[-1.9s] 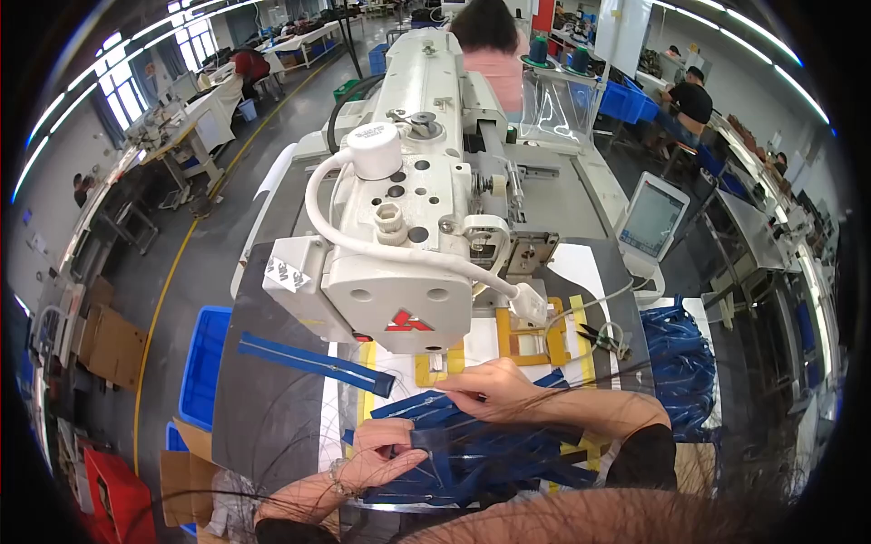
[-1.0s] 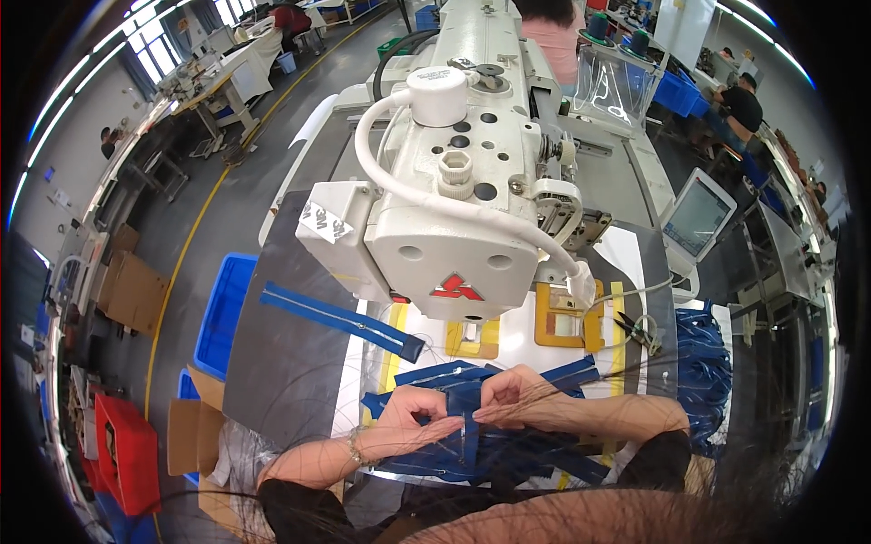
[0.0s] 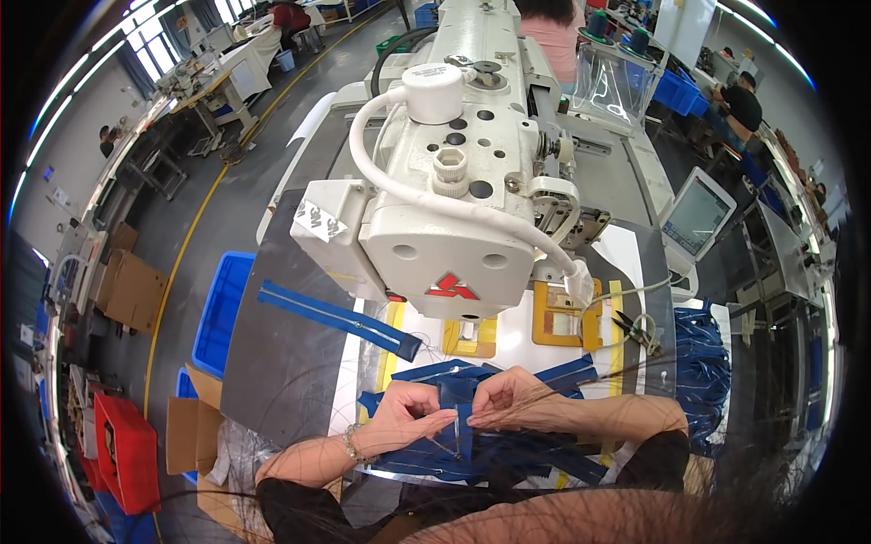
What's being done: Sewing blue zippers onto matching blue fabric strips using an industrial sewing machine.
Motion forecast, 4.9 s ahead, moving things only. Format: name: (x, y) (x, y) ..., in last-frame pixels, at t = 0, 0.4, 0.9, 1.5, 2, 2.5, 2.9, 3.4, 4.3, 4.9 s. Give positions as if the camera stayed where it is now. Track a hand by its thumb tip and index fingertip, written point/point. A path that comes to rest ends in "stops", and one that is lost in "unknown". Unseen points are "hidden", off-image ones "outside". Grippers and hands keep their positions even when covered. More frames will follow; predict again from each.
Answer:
blue zipper with dark end tab: (459, 428) (461, 426) (460, 427) (461, 429) (461, 427) (459, 427) (458, 427) (456, 415) (299, 306) (295, 305)
right hand: (470, 424)/(475, 424) (471, 422)/(477, 422) (472, 423)/(477, 423) (471, 422)/(480, 422) (468, 411)/(488, 420) (468, 411)/(487, 422) (468, 412)/(487, 422) (470, 397)/(480, 411) (482, 426)/(481, 418) (532, 466)/(548, 455)

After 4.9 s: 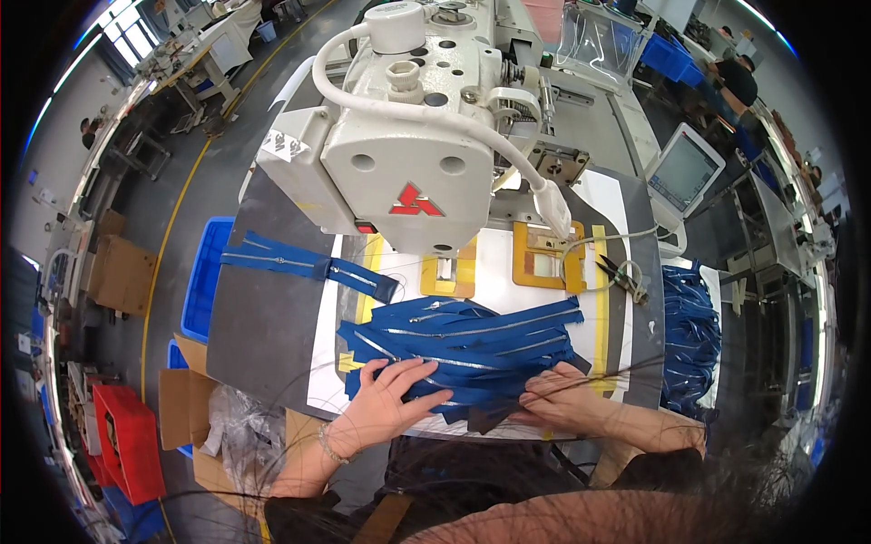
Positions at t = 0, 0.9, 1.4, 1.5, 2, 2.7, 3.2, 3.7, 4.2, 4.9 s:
small dark fabric patch: (487, 419) (489, 412) (478, 418) (472, 419) (471, 424) (466, 402) (454, 400) stops
left hand: (428, 416)/(448, 395) (468, 431)/(485, 413) (463, 448)/(482, 434) (459, 445)/(479, 435) (462, 440)/(476, 422) (462, 409)/(451, 408) (450, 407)/(434, 407) (457, 396)/(446, 399) stops
right hand: (518, 416)/(534, 404) (531, 406)/(535, 396) (496, 419)/(487, 429) (489, 411)/(485, 424) (478, 417)/(482, 420) (472, 417)/(470, 402) (461, 414)/(463, 401) (464, 410)/(462, 395) (465, 406)/(466, 399) (467, 404)/(467, 404)

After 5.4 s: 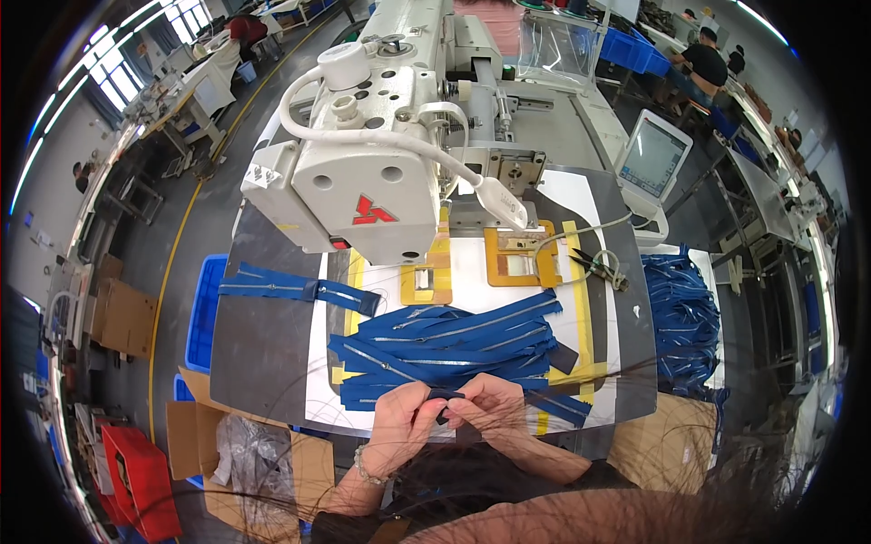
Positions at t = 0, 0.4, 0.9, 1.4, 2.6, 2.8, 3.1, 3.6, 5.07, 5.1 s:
small dark fabric patch: (444, 397) (443, 400) (453, 420) (446, 389) (437, 374) (429, 291) (424, 279) stops
left hand: (445, 399)/(429, 406) (443, 400)/(425, 409) (451, 428)/(427, 427) (452, 403)/(443, 406) (429, 363)/(419, 373) (416, 324)/(408, 308) (417, 328)/(403, 304) (422, 340)/(405, 302) (425, 347)/(418, 306) (425, 347)/(417, 307)
right hand: (452, 403)/(454, 404) (450, 405)/(452, 406) (457, 439)/(465, 425) (453, 400)/(467, 400) (439, 375)/(455, 382) (431, 293)/(444, 307) (423, 277)/(434, 289) (429, 275)/(436, 284) (463, 308)/(441, 287) (466, 310)/(439, 289)

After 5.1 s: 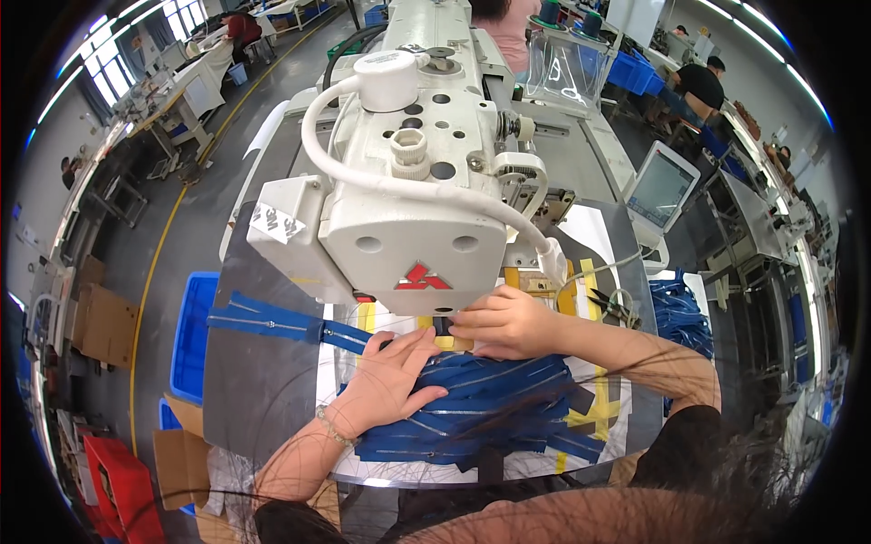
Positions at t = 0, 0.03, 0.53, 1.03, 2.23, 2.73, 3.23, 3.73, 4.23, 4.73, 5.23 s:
small dark fabric patch: hidden hidden hidden hidden (534, 424) (500, 418) (483, 419) stops
blue zipper with metal teeth: hidden hidden hidden hidden (456, 459) (471, 473) (519, 417) (521, 326) (508, 317) (537, 311) (511, 313)
left hand: (443, 391)/(434, 348) (442, 392)/(433, 349) (419, 381)/(410, 363) (421, 383)/(421, 372) (424, 462)/(419, 449) (440, 487)/(435, 474) (462, 398)/(460, 384) (452, 371)/(454, 351) (458, 394)/(449, 366) (443, 393)/(434, 370) (444, 400)/(441, 377)
right hand: (479, 348)/(458, 328) (482, 350)/(456, 331) (473, 352)/(455, 336) (484, 354)/(468, 327) (549, 436)/(550, 426) (525, 435)/(514, 421) (550, 423)/(554, 421) (577, 324)/(561, 314) (544, 306)/(528, 288) (488, 347)/(466, 342) (483, 301)/(475, 276)

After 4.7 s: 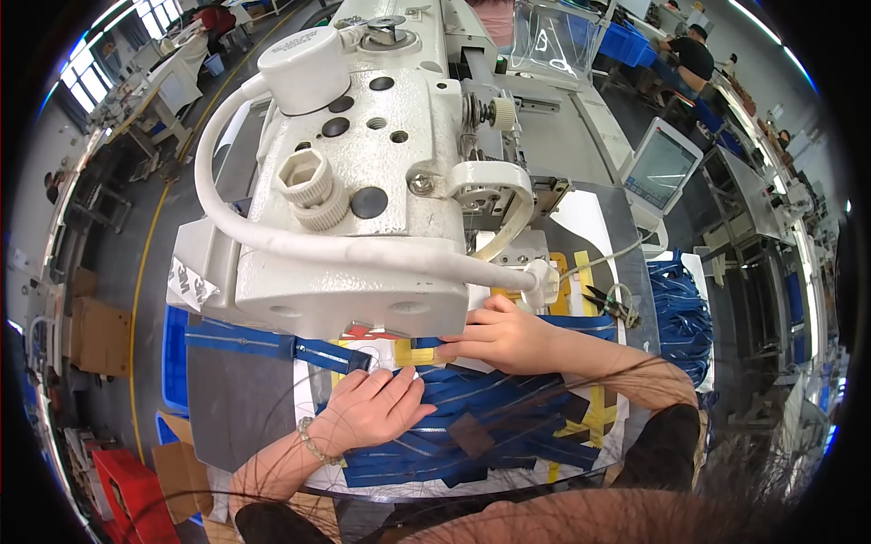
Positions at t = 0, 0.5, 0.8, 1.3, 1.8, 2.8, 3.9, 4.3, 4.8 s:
blue zipper with metal teeth: (524, 328) (494, 333) (494, 333) (577, 329) hidden hidden (574, 325) (571, 318) (573, 316)
left hand: (426, 407)/(415, 384) (428, 413)/(423, 392) (421, 412)/(423, 396) (446, 436)/(452, 377) (448, 442)/(454, 378) (454, 446)/(451, 381) (440, 449)/(450, 381) (438, 443)/(445, 378) (441, 441)/(445, 378)
right hand: (473, 354)/(448, 351) (466, 304)/(456, 277) (445, 259)/(446, 223) (498, 346)/(469, 337) (507, 342)/(472, 338) (503, 350)/(475, 341) (461, 362)/(427, 352) (453, 383)/(424, 356) (457, 377)/(430, 348)

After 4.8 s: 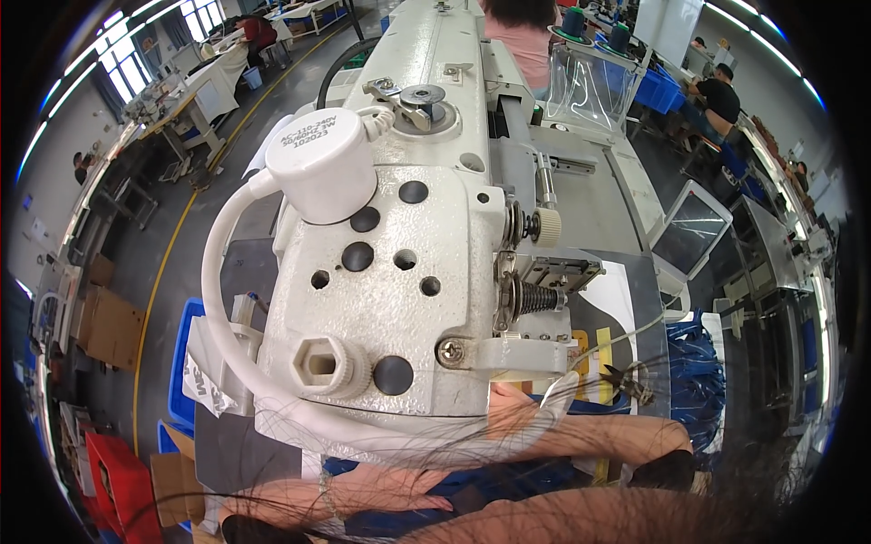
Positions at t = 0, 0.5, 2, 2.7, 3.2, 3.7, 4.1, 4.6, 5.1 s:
left hand: (443, 500)/(454, 442) (446, 502)/(455, 445) (458, 505)/(472, 450) (456, 504)/(459, 447) (460, 507)/(464, 446) (466, 506)/(464, 442) (439, 475)/(438, 441) (410, 438)/(430, 417) (408, 430)/(434, 411)
right hand: (467, 445)/(442, 418) (467, 443)/(439, 417) (517, 419)/(489, 411) (512, 423)/(493, 404) (509, 429)/(487, 415) (508, 426)/(490, 419) (505, 432)/(484, 426) (497, 433)/(482, 428) (493, 429)/(477, 418)

